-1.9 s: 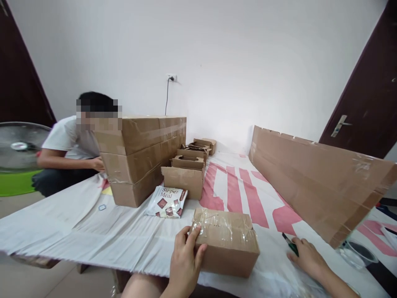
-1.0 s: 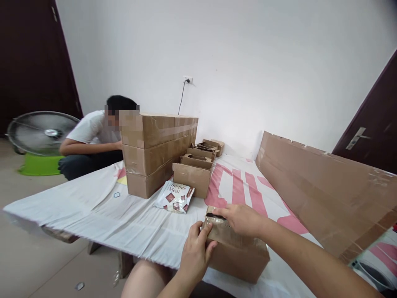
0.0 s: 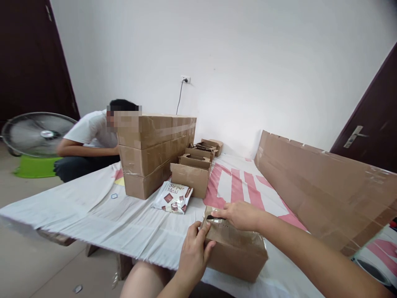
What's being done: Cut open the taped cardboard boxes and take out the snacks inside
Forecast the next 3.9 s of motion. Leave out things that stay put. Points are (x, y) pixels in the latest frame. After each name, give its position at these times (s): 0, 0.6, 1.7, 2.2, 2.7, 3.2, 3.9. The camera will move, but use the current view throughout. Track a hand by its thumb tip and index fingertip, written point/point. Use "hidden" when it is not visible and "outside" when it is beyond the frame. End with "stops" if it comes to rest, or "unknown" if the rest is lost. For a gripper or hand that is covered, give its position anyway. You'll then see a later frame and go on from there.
green and black utility knife: (213, 218) (219, 221) (278, 240) (280, 260) hidden hidden (312, 277)
left hand: (210, 238)/(209, 224) (210, 238)/(209, 224) (209, 238)/(209, 225) (209, 239)/(209, 225) (208, 241)/(204, 225) (210, 244)/(205, 220) (207, 257)/(200, 232)
right hand: (227, 218)/(212, 216) (233, 221)/(218, 221) (286, 239)/(270, 234) (281, 255)/(272, 251) (252, 254)/(252, 237) (256, 262)/(254, 235) (255, 278)/(252, 267)

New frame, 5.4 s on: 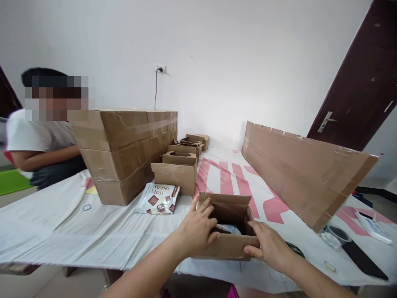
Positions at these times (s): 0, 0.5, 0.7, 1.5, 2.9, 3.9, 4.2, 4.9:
small taped cardboard box: (225, 229) (223, 229) (225, 230) (225, 246) (227, 251) stops
left hand: (218, 235)/(217, 232) (193, 216)/(198, 217) (206, 230)/(203, 229) (203, 263)/(202, 257) (202, 263)/(202, 257) (206, 263)/(204, 257) (205, 259)/(209, 233) (206, 266)/(205, 237)
right hand: (246, 248)/(246, 224) (244, 247)/(245, 223) (244, 247)/(246, 223) (248, 241)/(243, 224) (215, 233)/(203, 231) (206, 214)/(200, 217) (204, 219)/(200, 225) (206, 208)/(202, 210)

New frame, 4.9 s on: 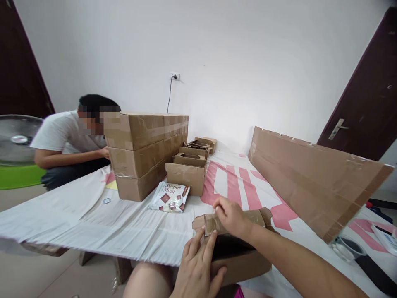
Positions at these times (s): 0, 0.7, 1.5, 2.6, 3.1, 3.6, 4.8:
small taped cardboard box: (237, 248) (231, 232) stops
left hand: (217, 263)/(216, 234) (199, 262)/(216, 235) (209, 222)/(210, 211) (211, 233)/(210, 210) (210, 235)/(209, 206) (211, 233)/(210, 208) (212, 228)/(210, 209)
right hand: (218, 208)/(214, 209) (269, 242)/(263, 247) (262, 245)/(256, 245) (221, 225)/(219, 227) (217, 215)/(215, 219) (221, 209)/(220, 213) (309, 290)/(294, 280)

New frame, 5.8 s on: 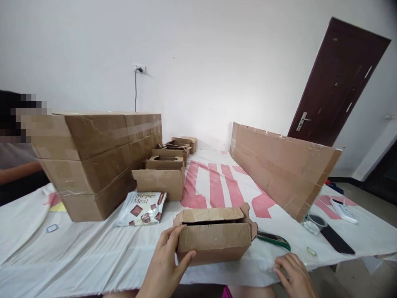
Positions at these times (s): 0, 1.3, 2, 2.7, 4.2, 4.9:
small taped cardboard box: (214, 235) (216, 248) (216, 244) (211, 238) (165, 232) (188, 211)
blue snack bag: hidden (211, 244) (211, 244) (211, 244) (247, 211) (239, 244)
left hand: (189, 246)/(186, 226) (186, 270)/(191, 262) (187, 265)/(194, 260) (187, 265)/(194, 260) (132, 251)/(133, 245) (167, 224)/(167, 222)
right hand: (275, 266)/(275, 264) (271, 261)/(269, 264) (278, 251)/(272, 245) (221, 246)/(222, 210) (260, 205)/(256, 207) (244, 247)/(243, 241)

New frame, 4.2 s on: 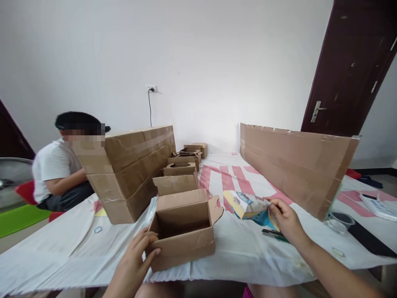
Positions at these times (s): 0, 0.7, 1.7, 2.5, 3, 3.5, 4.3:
small taped cardboard box: (182, 230) (201, 211) (210, 204) (210, 204) (210, 204) (213, 208) (212, 209)
blue snack bag: (252, 208) (251, 241) (250, 246) (245, 254) (210, 188) (216, 195) (224, 247)
left hand: (158, 246)/(158, 242) (185, 224)/(184, 222) (223, 251)/(226, 231) (221, 249)/(223, 245) (192, 182)/(191, 188) (202, 209)/(197, 188) (200, 231)/(200, 221)
right hand: (269, 203)/(266, 205) (259, 246)/(258, 240) (267, 265)/(256, 245) (258, 264)/(252, 246) (220, 190)/(221, 184) (227, 192)/(225, 190) (238, 238)/(234, 229)

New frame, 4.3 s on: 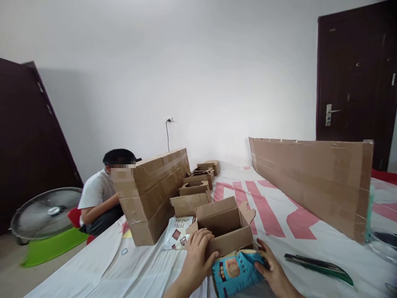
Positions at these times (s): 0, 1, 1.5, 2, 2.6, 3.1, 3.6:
small taped cardboard box: (222, 228) (211, 241) (169, 243) (172, 231) (173, 242) (182, 229) (160, 249)
blue snack bag: (238, 271) (226, 282) (180, 278) (187, 270) (199, 267) (200, 257) (199, 269)
right hand: (255, 262)/(251, 252) (248, 282)/(241, 266) (202, 280)/(204, 270) (207, 281)/(209, 275) (213, 268)/(214, 270) (221, 249)/(223, 253) (221, 251)/(225, 254)

